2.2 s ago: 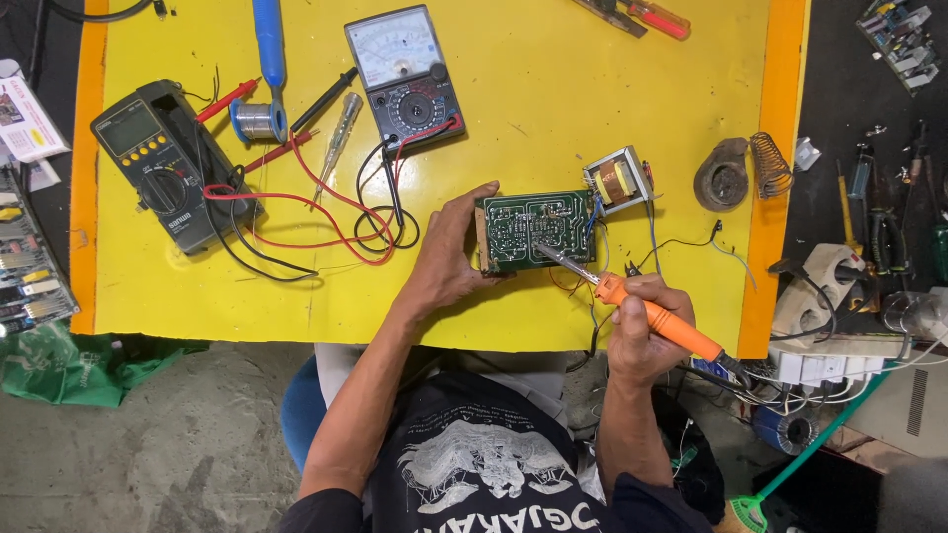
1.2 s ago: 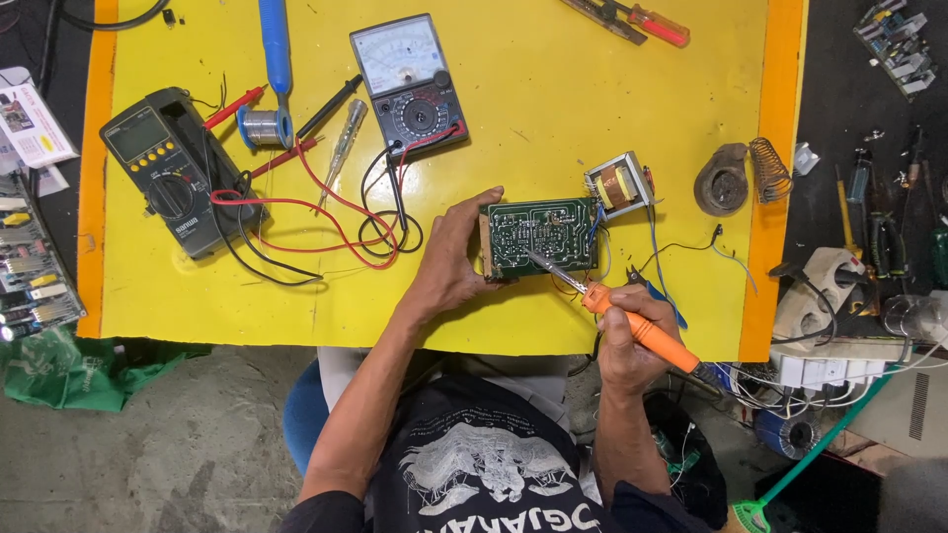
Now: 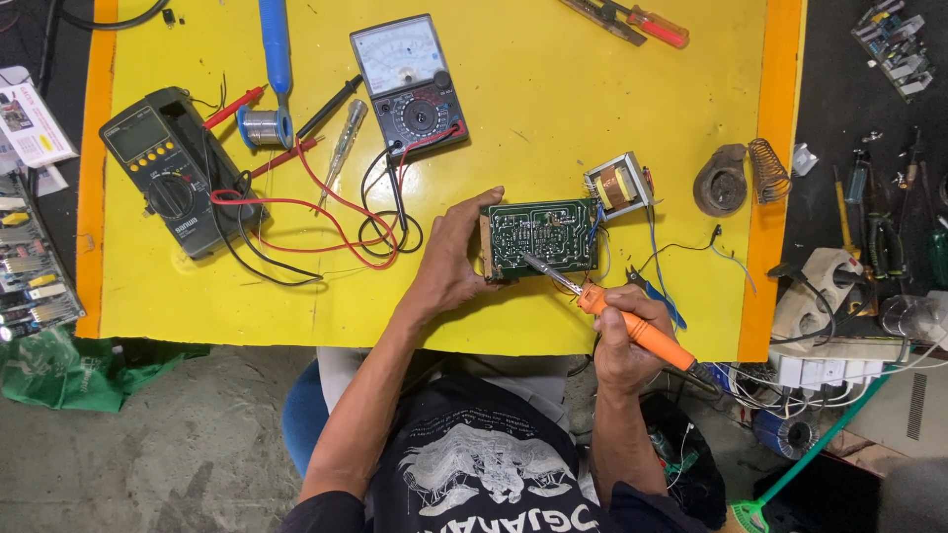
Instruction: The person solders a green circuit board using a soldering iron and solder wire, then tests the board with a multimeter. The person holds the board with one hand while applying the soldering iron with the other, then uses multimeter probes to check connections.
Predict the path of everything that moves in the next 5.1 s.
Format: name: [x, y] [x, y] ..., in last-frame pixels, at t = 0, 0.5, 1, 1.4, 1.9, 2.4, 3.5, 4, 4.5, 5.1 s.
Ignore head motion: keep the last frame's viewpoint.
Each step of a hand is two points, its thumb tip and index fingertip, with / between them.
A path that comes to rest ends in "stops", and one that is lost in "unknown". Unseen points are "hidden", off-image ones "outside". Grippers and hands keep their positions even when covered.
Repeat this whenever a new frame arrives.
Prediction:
orange soldering iron: [618, 315] [618, 314] [674, 353] [663, 367] [650, 382] [643, 372] [630, 349] [791, 378] [935, 385] [818, 260]
right hand: [608, 307]/[612, 301] [607, 308]/[613, 300] [672, 349]/[678, 341] [657, 359]/[660, 349] [648, 372]/[651, 362] [638, 366]/[644, 357] [627, 343]/[629, 333] [794, 369]/[791, 371] [944, 374]/[931, 376] [810, 237]/[820, 238]

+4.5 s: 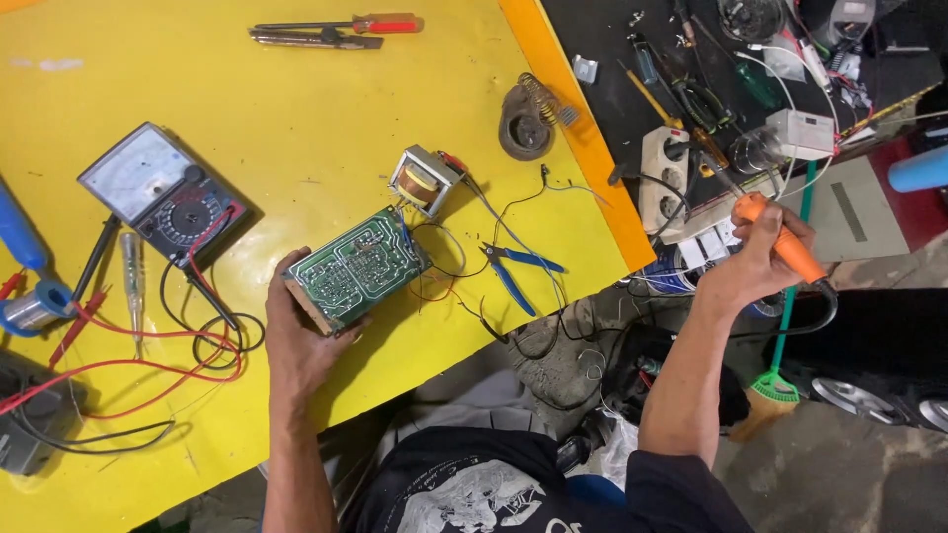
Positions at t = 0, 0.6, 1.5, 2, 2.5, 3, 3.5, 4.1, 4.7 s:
orange soldering iron: [770, 227] [609, 164] [578, 146] stops
red multimeter probe: [77, 327] [77, 327] [77, 327] [77, 327] [77, 327] [77, 327] [77, 327] [210, 350] [237, 353]
black multimeter probe: [210, 298] [210, 298] [210, 298] [281, 299] [371, 301] [403, 349] [406, 341] [288, 401] [368, 379]
black multimeter probe: [96, 256] [96, 256] [96, 256] [123, 227] outside [302, 361] outside stops
left hand: [369, 324]/[305, 256] [370, 324]/[305, 259] [19, 407]/outside [103, 260]/[98, 256] outside [288, 408]/[290, 378] [136, 351]/[62, 336] [144, 328]/[164, 284] [367, 447]/[371, 444]
right hand: [775, 212]/[774, 217] [594, 150]/[603, 146] [448, 343]/[451, 324] [231, 306]/[211, 293] [366, 326]/[351, 292] [375, 366]/[375, 331] [382, 342]/[385, 321] [267, 424]/[270, 383] [333, 406]/[330, 411]

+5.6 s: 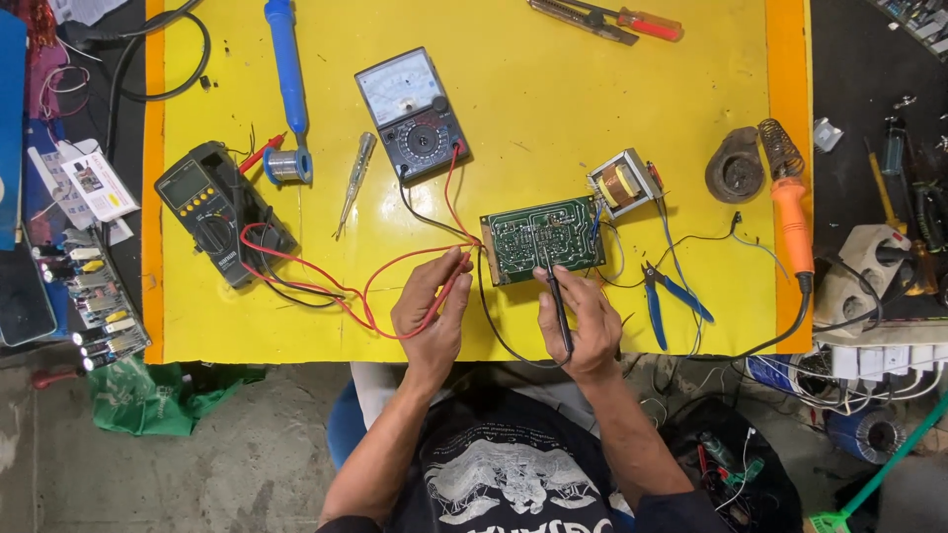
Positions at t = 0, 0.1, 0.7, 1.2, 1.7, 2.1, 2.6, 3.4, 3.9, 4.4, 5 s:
red multimeter probe: [446, 290] [449, 292] [472, 280] stops
black multimeter probe: [558, 308] [556, 305] [546, 294] [543, 291] [544, 290] [547, 289] stops
left hand: [465, 277]/[456, 248] [473, 276]/[462, 252] [494, 264]/[490, 249] stops
right hand: [544, 295]/[553, 272] [542, 288]/[547, 267] [525, 275]/[526, 258] [523, 272]/[523, 257] stops

